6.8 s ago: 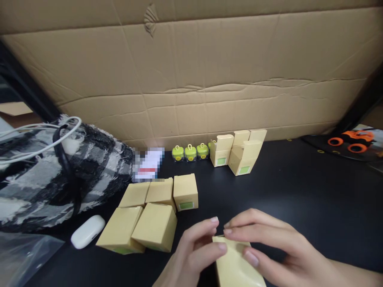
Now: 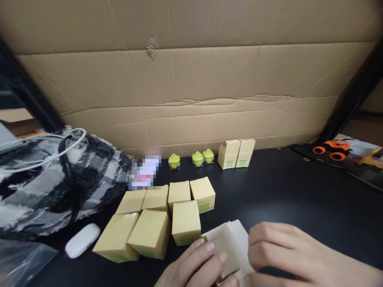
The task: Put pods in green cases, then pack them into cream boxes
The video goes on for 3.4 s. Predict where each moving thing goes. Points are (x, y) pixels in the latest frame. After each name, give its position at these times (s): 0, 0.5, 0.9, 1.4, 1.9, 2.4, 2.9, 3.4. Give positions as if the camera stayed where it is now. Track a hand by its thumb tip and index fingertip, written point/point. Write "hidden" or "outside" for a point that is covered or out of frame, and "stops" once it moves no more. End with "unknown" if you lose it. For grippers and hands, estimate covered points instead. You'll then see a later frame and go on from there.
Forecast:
cream box with green label: (227, 255) (238, 267) (248, 279) outside (255, 271) (249, 259) (248, 260) (234, 229)
green-lidded case: (197, 159) (197, 159) (195, 157) (259, 250) (243, 262) hidden hidden hidden
right hand: outside (202, 164)/(200, 156) (189, 159)/(186, 151) outside/(263, 244) outside/(247, 251) (258, 262)/(241, 243) (249, 247)/(226, 226) (229, 155)/(230, 142)

